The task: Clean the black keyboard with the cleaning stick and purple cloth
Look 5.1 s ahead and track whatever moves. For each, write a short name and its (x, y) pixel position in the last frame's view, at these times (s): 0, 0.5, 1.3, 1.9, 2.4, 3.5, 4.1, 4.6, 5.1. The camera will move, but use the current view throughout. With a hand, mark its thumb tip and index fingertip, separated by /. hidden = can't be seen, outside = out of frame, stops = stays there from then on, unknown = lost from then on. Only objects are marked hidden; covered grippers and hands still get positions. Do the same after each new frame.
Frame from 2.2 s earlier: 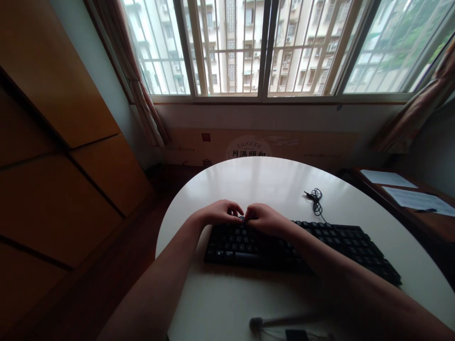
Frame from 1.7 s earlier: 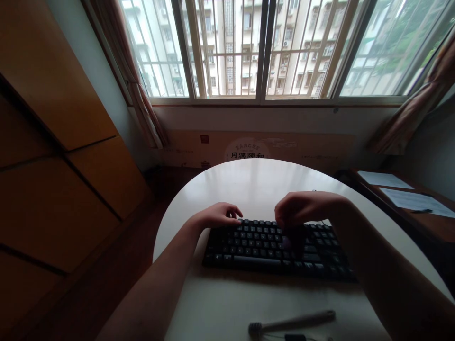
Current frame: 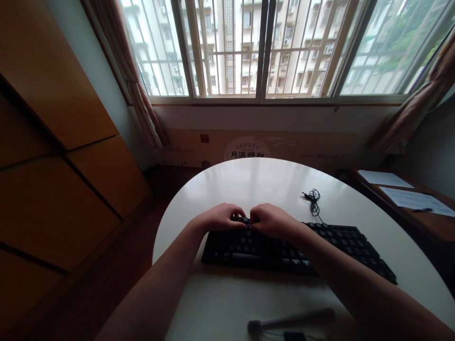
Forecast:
purple cloth: hidden hidden (273, 237) hidden hidden (270, 221) (269, 221) (267, 221) (264, 221)
left hand: (244, 227)/(246, 220) (244, 228)/(246, 221) (252, 227)/(250, 222) (251, 228)/(253, 222) (252, 228)/(253, 222) (255, 222)/(253, 221) stops
right hand: (253, 227)/(253, 227) (254, 230)/(253, 228) (272, 230)/(258, 229) (262, 225)/(257, 226) (262, 223)/(258, 223) (272, 226)/(269, 226) (268, 231)/(266, 234) stops

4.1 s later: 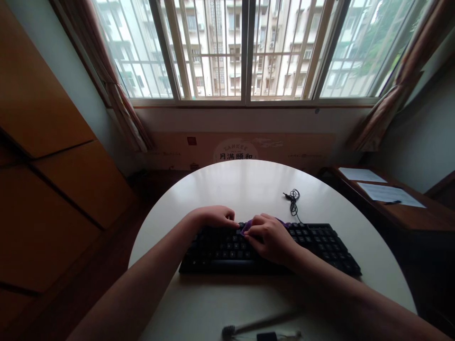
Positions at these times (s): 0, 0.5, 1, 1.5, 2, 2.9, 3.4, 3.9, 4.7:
right hand: (247, 236)/(245, 240) (246, 235)/(246, 241) (245, 233)/(245, 240) (245, 233)/(244, 239) (261, 217)/(260, 223) (252, 228)/(253, 235) (251, 227)/(254, 233) (247, 227)/(250, 233) (266, 228)/(266, 232)

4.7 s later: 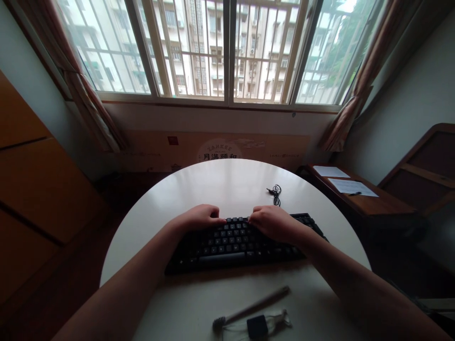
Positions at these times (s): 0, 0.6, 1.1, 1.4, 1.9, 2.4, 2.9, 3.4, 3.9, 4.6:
purple cloth: hidden hidden hidden hidden hidden (246, 221) (250, 218) (254, 216) (257, 216) (259, 221)
right hand: (252, 222)/(252, 227) (267, 219)/(269, 225) (263, 220)/(265, 225) (250, 222)/(252, 229) (240, 230)/(236, 230) (246, 228)/(243, 231) (246, 227)/(243, 231) (248, 226)/(243, 228) (252, 226)/(247, 229) (261, 228)/(254, 230)

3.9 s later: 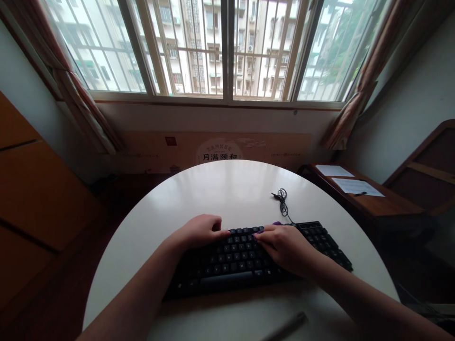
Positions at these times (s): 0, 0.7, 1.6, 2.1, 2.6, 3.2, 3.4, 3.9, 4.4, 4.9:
purple cloth: (264, 227) (268, 233) hidden hidden hidden hidden hidden hidden (288, 226) (289, 228)
left hand: (230, 233)/(217, 235) (230, 232)/(216, 234) (230, 232)/(216, 234) (230, 232)/(216, 234) (229, 231)/(216, 234) (230, 231)/(215, 234) (230, 231)/(215, 234) (230, 231)/(216, 233) (230, 231)/(218, 235) (247, 236)/(243, 228)
right hand: (260, 239)/(254, 242) (270, 242)/(262, 243) (266, 238)/(263, 243) (272, 237)/(266, 240) unknown

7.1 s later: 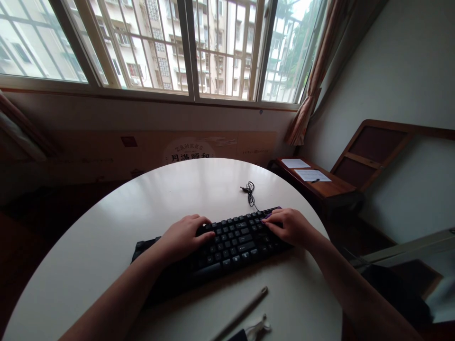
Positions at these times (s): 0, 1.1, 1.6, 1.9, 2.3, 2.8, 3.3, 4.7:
purple cloth: (266, 218) (270, 215) (271, 216) hidden hidden hidden hidden (294, 215)
right hand: (266, 223)/(261, 224) (271, 220)/(267, 223) (270, 219)/(266, 221) (276, 213)/(272, 215) (275, 213)/(270, 214) (273, 212)/(269, 215) (282, 210)/(279, 214) (290, 203)/(282, 201)

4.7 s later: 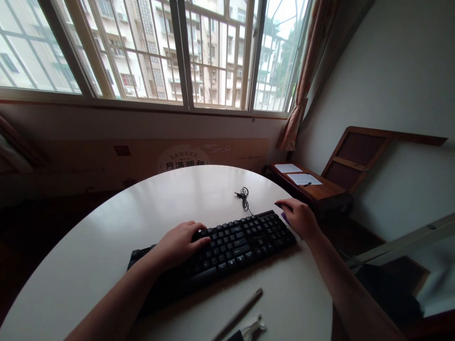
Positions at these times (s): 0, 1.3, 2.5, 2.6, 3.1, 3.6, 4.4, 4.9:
purple cloth: (286, 218) hidden hidden hidden hidden hidden (125, 235) (97, 316)
left hand: (210, 239)/(208, 233) (209, 239)/(207, 234) (210, 239)/(207, 234) (209, 240)/(207, 234) (209, 240)/(207, 234) (189, 224)/(189, 222) (141, 207)/(141, 207) (134, 282)/(119, 284)
right hand: (282, 207)/(274, 205) (267, 215)/(265, 219) (275, 215)/(272, 218) (269, 217)/(264, 218) (258, 234)/(250, 231) (273, 220)/(268, 219) (235, 220)/(227, 215) (247, 214)/(241, 212)

